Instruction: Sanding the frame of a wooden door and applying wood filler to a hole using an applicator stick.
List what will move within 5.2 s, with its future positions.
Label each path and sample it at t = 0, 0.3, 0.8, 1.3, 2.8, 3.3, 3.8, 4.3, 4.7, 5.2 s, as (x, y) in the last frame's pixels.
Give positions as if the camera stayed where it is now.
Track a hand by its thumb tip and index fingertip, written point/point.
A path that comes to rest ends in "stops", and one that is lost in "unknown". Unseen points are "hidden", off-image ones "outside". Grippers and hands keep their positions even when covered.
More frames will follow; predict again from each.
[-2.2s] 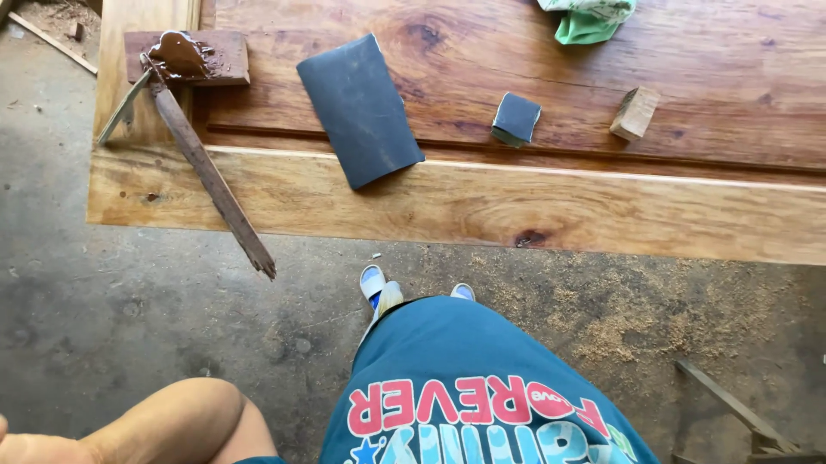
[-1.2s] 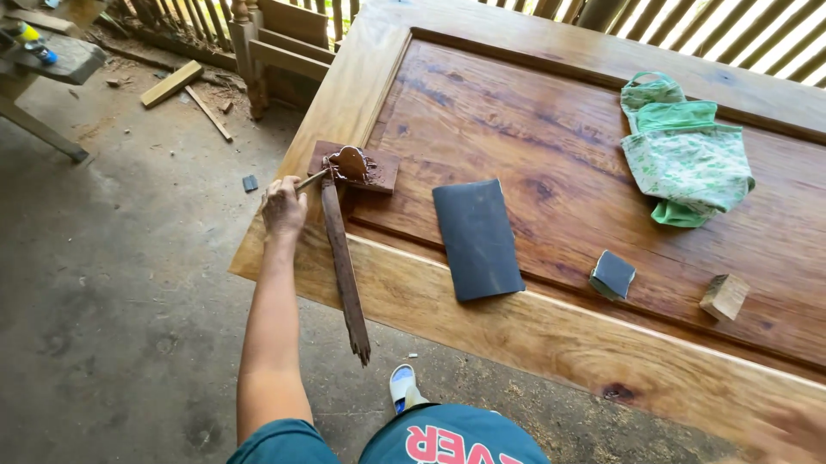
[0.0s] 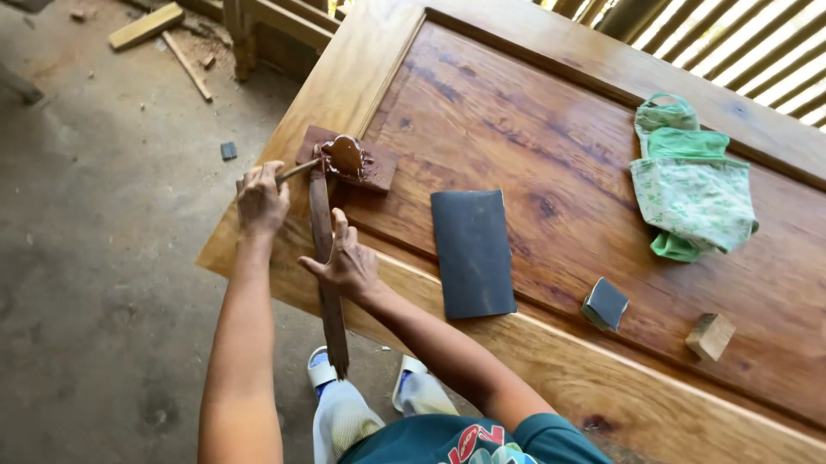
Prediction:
thin applicator stick: (292, 173) (288, 162) (262, 138) (287, 157) (277, 156) (279, 157) (272, 160) (246, 178) stops
long flat wooden slat: (327, 268) (315, 261) (316, 236) (357, 260) (344, 260) (334, 252) (322, 235) (298, 189) (246, 192) (126, 126)
left hand: (284, 185)/(282, 166) (282, 172)/(286, 162) (259, 153)/(261, 135) (274, 172)/(285, 159) (271, 171)/(277, 156) (272, 171)/(279, 157) (271, 173)/(268, 152) (277, 250)/(272, 211) (203, 225)/(235, 230) (133, 142)/(115, 115)
right hand: (303, 258)/(336, 209) (296, 246)/(326, 198) (296, 221)/(306, 191) (356, 215)/(351, 202) (329, 241)/(338, 215) (317, 229)/(330, 204) (312, 210)/(333, 190) (282, 206)/(322, 171) (368, 201)/(385, 187) (282, 193)/(296, 181)

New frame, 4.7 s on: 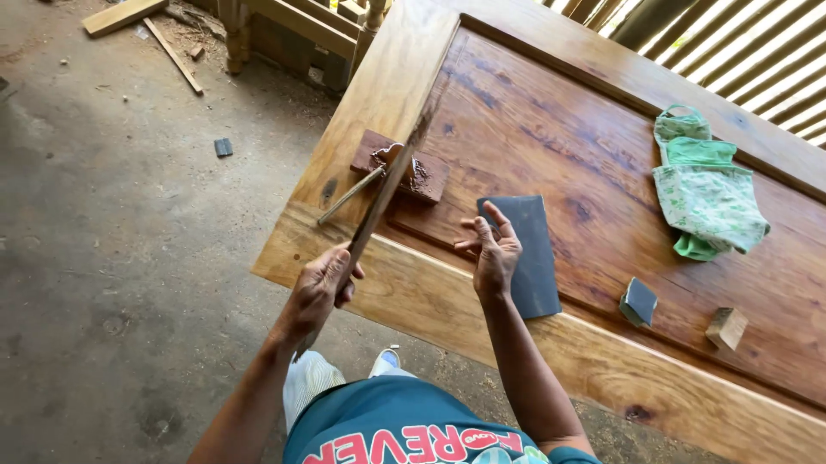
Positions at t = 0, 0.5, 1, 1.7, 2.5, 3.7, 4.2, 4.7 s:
long flat wooden slat: (373, 215) (211, 142) (191, 159) (186, 124) (239, 4) outside outside outside
left hand: (343, 250)/(365, 254) (221, 158)/(203, 132) (176, 153)/(203, 163) (174, 148)/(172, 131) (242, 18)/outside outside unknown
right hand: (480, 219)/(491, 204) (419, 217)/(433, 205) (381, 231)/(392, 221) (405, 277)/(420, 265) (377, 193)/(395, 178) unknown

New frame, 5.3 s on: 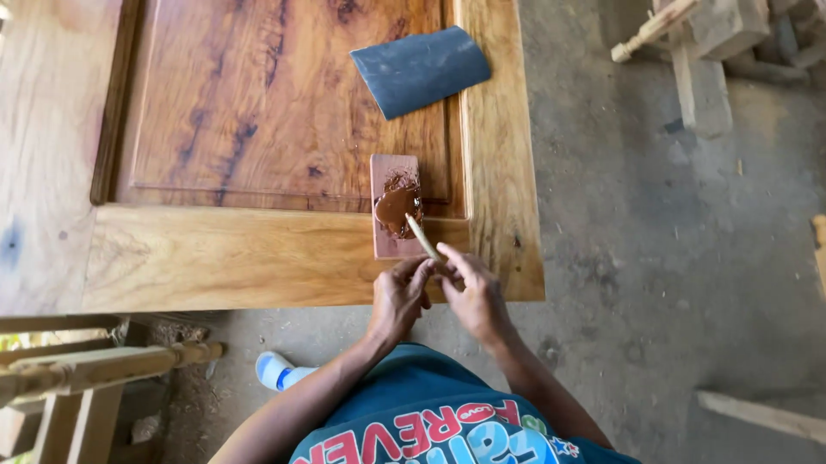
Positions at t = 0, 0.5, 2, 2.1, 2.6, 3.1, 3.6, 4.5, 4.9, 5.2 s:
thin applicator stick: (426, 244) (413, 261) (337, 275) (305, 287) (246, 352) (278, 342) (259, 370) outside outside outside
wood block with brown filler: (398, 206) (398, 206) (403, 204) (389, 201) (355, 220) (341, 217) (318, 216) stops
left hand: (434, 260)/(436, 263) (418, 258)/(412, 259) (335, 272)/(334, 267) (299, 288)/(302, 280) (238, 351)/(251, 337) (266, 344)/(282, 328) (253, 374)/(258, 358) outside outside outside
right hand: (439, 274)/(439, 246) (459, 229)/(459, 214) (454, 168)/(447, 170) (442, 177)/(436, 180) (391, 174)/(389, 177) (360, 168)/(361, 167) (290, 305)/(277, 281) outside outside outside

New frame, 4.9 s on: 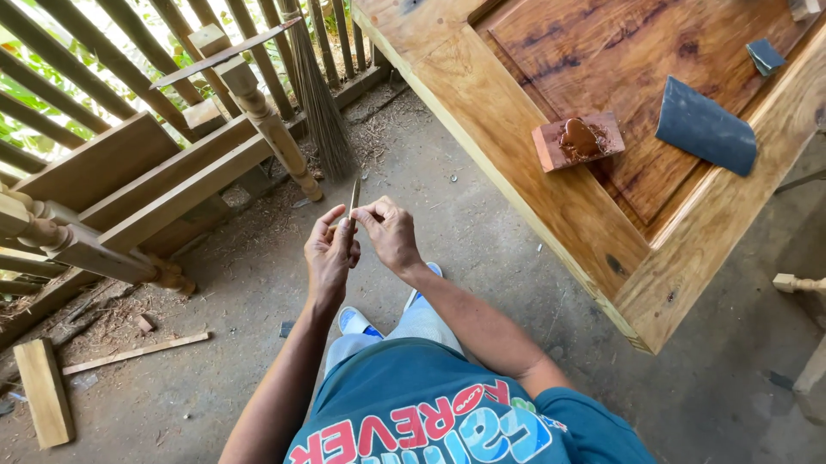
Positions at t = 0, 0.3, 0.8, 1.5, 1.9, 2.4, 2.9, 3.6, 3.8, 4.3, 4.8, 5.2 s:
thin applicator stick: (352, 213) (309, 215) (317, 209) (385, 172) (434, 146) (550, 146) (536, 104) outside outside outside outside outside
wood block with brown filler: (578, 140) (578, 140) (578, 140) (578, 140) (578, 140) (584, 158) (589, 122) (498, 49) (481, 36) (474, 33) (476, 39) (476, 44)
left hand: (341, 218)/(342, 209) (295, 204)/(307, 193) (298, 196)/(306, 190) (279, 180)/(283, 176) (427, 119)/(436, 110) (558, 138)/(560, 146) (542, 97)/(546, 105) outside outside outside outside outside
right hand: (353, 215)/(357, 219) (361, 247)/(373, 266) (346, 239)/(346, 263) (401, 243)/(389, 236) (542, 183)/(523, 160) (652, 129)/(641, 131) (652, 93)/(637, 96) (550, 42)/(541, 31) (522, 29)/(519, 21) (504, 25)/(509, 22) (503, 33)/(508, 29) (503, 41)/(510, 38)

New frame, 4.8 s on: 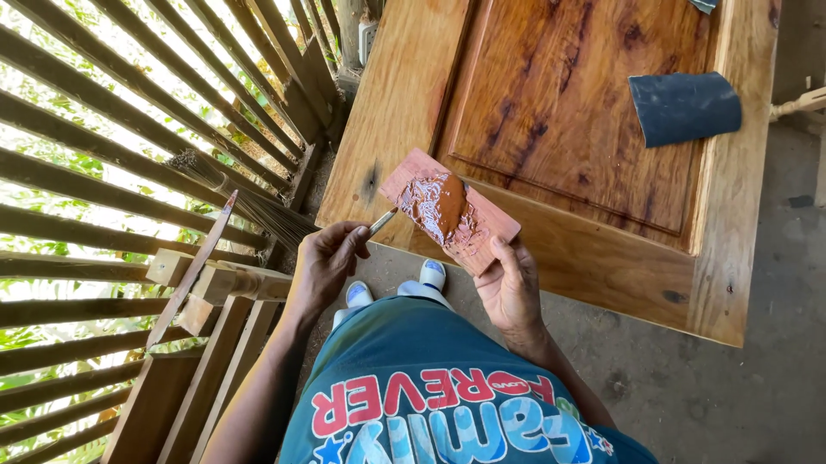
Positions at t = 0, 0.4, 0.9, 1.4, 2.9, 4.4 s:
thin applicator stick: (377, 226) (379, 219) (384, 209) (391, 215) (398, 200) (381, 213)
left hand: (365, 231)/(373, 231) (373, 230)/(377, 215) (372, 218)/(379, 209) (374, 224)/(383, 219) (388, 204)/(395, 199) (374, 204)/(384, 205)
right hand: (495, 237)/(493, 218) (496, 240)/(496, 218) (496, 242)/(496, 219) (491, 239)/(491, 221) (492, 237)/(475, 224) (501, 245)/(492, 225)

